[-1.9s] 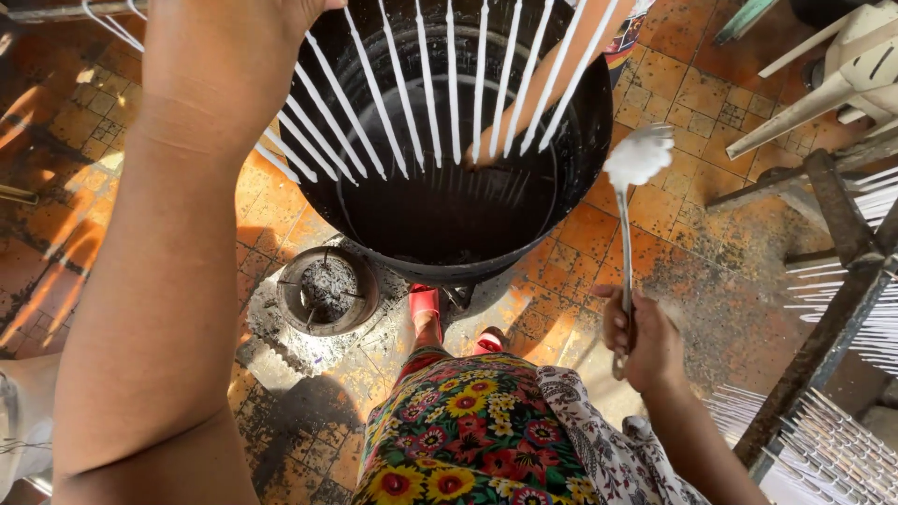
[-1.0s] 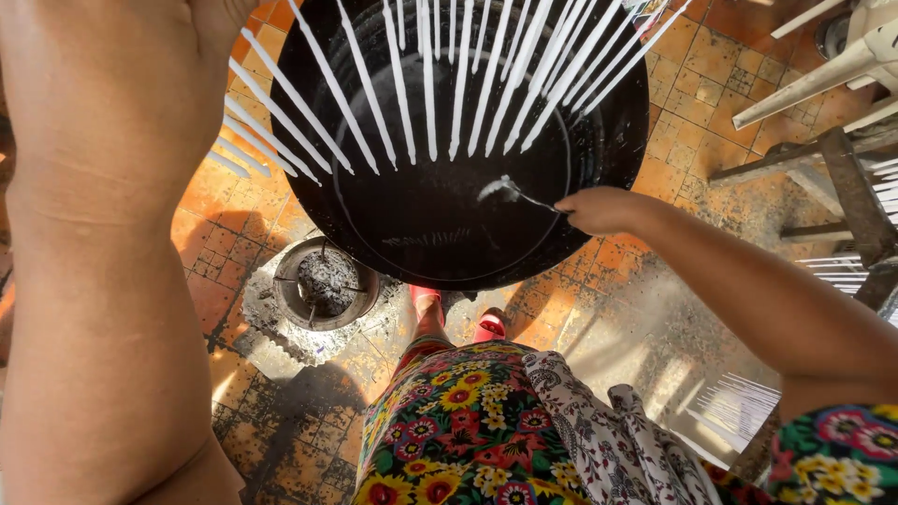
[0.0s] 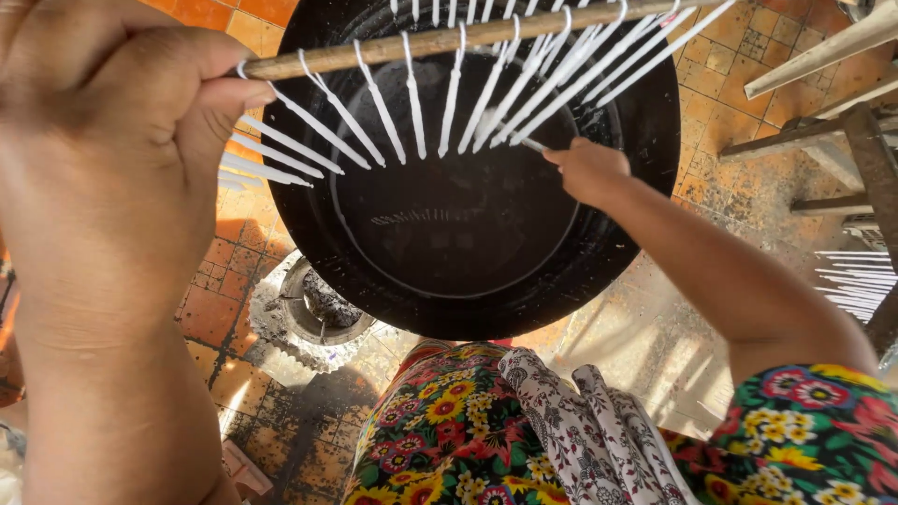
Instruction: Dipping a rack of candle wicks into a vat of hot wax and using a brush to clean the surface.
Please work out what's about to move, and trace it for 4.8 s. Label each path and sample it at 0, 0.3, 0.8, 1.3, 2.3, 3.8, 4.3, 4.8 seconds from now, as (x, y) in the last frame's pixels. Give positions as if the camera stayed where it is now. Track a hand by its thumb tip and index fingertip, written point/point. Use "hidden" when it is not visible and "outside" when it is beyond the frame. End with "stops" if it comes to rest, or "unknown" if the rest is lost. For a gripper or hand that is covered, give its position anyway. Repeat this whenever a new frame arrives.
wooden rod with white candle wicks: (372, 84) (388, 96) (384, 104) (363, 102) (266, 75) (456, 274) (480, 218) (466, 205)
wax-coated metal ladle: (535, 146) (559, 225) (468, 149) (532, 243) (496, 256) (544, 343) (554, 359) (559, 383)
left hand: (272, 48)/(228, 54) (295, 84)/(254, 77) (285, 69)/(248, 81) (270, 70)/(222, 77) (202, 28)/(162, 37) (465, 249)/(422, 230) (476, 174)/(458, 174) (455, 178)/(441, 173)
right hand: (589, 177)/(540, 153) (597, 231)/(596, 234) (508, 182)/(476, 155) (575, 236)/(544, 241) (527, 257)/(513, 253) (572, 417)/(572, 381) (593, 439)/(569, 408) (591, 477)/(574, 454)

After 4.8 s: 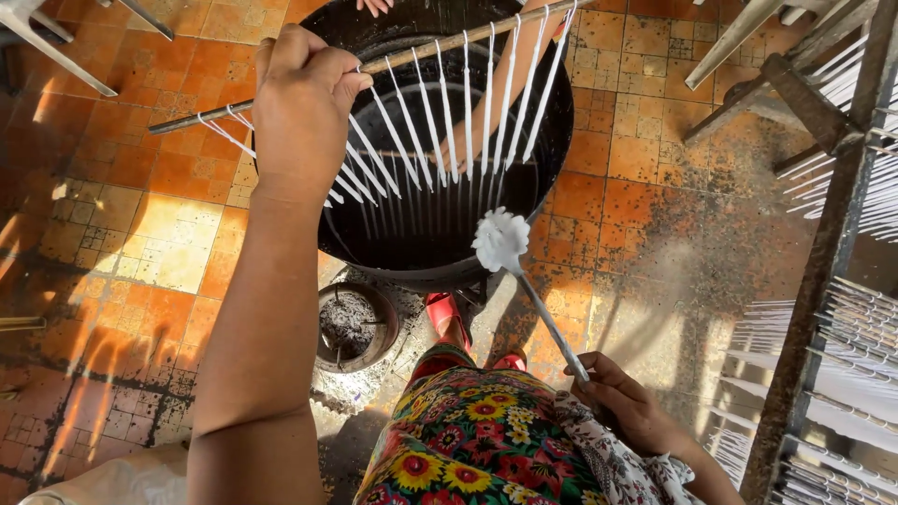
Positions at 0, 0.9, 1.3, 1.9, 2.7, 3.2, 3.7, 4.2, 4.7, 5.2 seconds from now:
wooden rod with white candle wicks: (379, 98) (418, 148) (428, 189) (460, 196) (434, 186) (437, 172) (431, 150) (425, 139) (415, 121) (394, 103)
wax-coated metal ladle: (537, 302) (599, 283) (586, 291) (567, 285) (519, 195) (526, 202) (529, 205) (548, 211) (580, 243) (578, 276)
left hand: (366, 79)/(351, 71) (399, 146)/(388, 144) (412, 189)/(405, 187) (425, 198)/(424, 195) (423, 187)/(419, 185) (423, 173)/(423, 174) (421, 151)/(423, 153) (413, 141)/(407, 147) (399, 114)/(392, 117) (372, 91)/(362, 87)
right hand: (588, 383)/(569, 367) (604, 353)/(591, 379) (593, 354)/(585, 375) (573, 345)/(568, 365) (525, 239)/(517, 261) (522, 250)/(512, 269) (524, 255)/(514, 274) (547, 269)/(541, 294) (591, 315)/(576, 330) (607, 345)/(593, 358)

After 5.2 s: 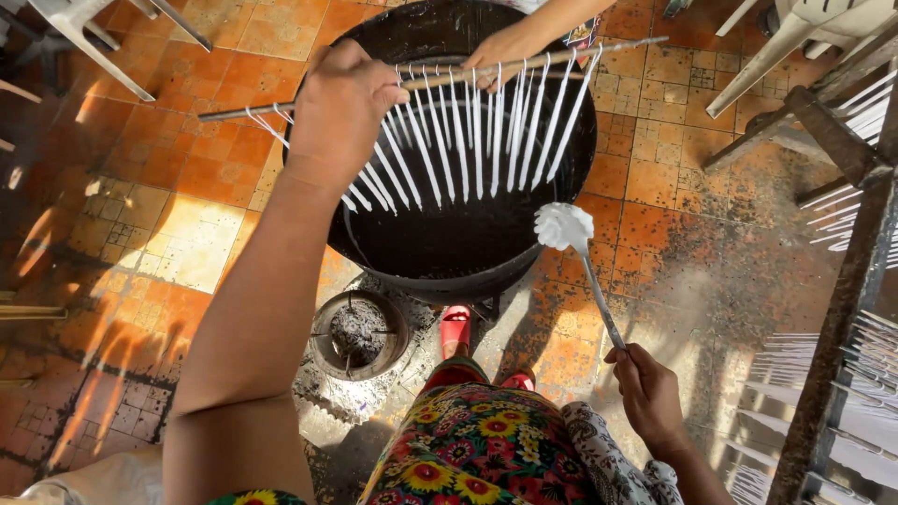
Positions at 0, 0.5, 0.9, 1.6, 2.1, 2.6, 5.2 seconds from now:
wooden rod with white candle wicks: (425, 105) (394, 84) (337, 68) (300, 56) (294, 6) (291, 29) (340, 116)
wax-coated metal ladle: (593, 285) (579, 279) (586, 239) (524, 212) (508, 162) (512, 164) (535, 257)
left hand: (406, 93)/(396, 89) (370, 67)/(351, 62) (325, 38)/(300, 30) (301, 20)/(245, 33) outside/(242, 5) (249, 26)/(220, 32) (279, 113)/(248, 117)
right hand: (621, 355)/(606, 367) (633, 344)/(616, 328) (655, 277)/(636, 261) (558, 212)/(551, 215) (530, 188)/(524, 186) (561, 163)/(530, 169) (584, 307)/(576, 287)

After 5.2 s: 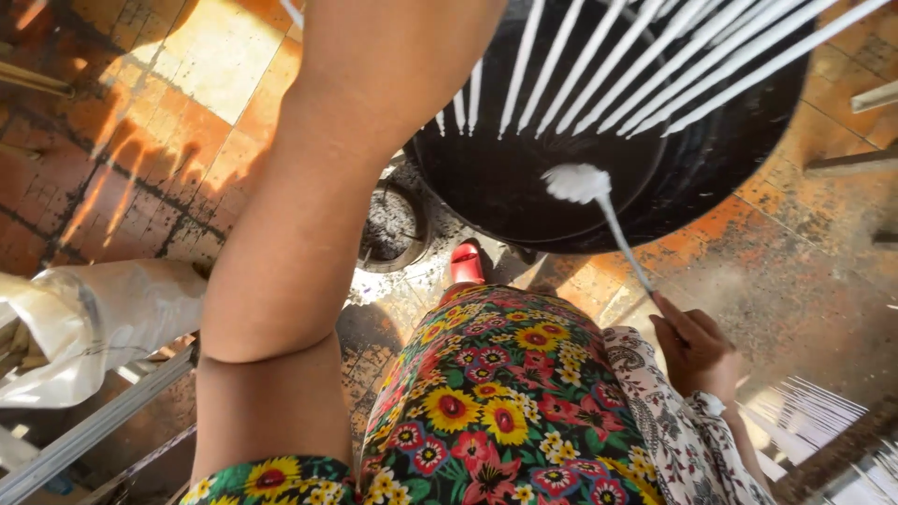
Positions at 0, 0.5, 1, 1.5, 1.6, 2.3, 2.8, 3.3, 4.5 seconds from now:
wooden rod with white candle wicks: (526, 42) (568, 42) (569, 44) (570, 125) (572, 123) (544, 119) (575, 88) (636, 67) (679, 42)
wax-coated metal ladle: (624, 248) (632, 271) (693, 298) (691, 313) (685, 298) (688, 275) (734, 274) (709, 292) (705, 302)
left hand: (439, 3)/outside outside outside (547, 118)/(540, 116) (544, 117)/(537, 124) (540, 113)/(533, 118) (552, 88)/(543, 87) (619, 51)/(590, 46) outside
right hand: (655, 322)/(658, 300) (675, 343)/(676, 322) (723, 392)/(697, 370) (708, 402)/(693, 384) (699, 394)/(682, 376) (679, 366)/(663, 337) (719, 361)/(702, 328) (709, 374)/(689, 345) (713, 388)/(695, 360)

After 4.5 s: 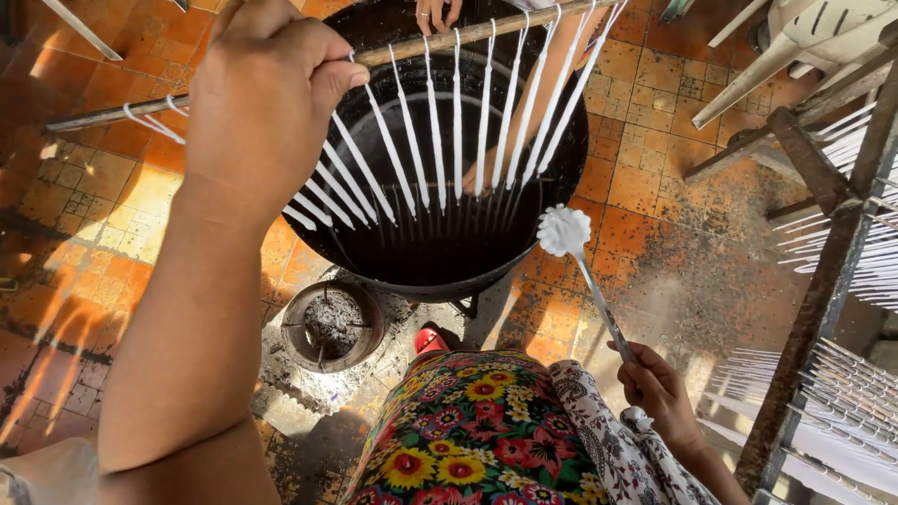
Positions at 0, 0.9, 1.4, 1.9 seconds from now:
wooden rod with white candle wicks: (400, 91) (261, 73) (269, 62) (276, 53)
wax-coated metal ladle: (595, 292) (546, 241) (503, 222) (518, 198)
left hand: (363, 70)/(334, 67) (167, 8)/(160, 29) unknown
right hand: (630, 365)/(609, 346) (619, 286)/(595, 263) (539, 228)/(514, 226) (539, 212)/(534, 218)

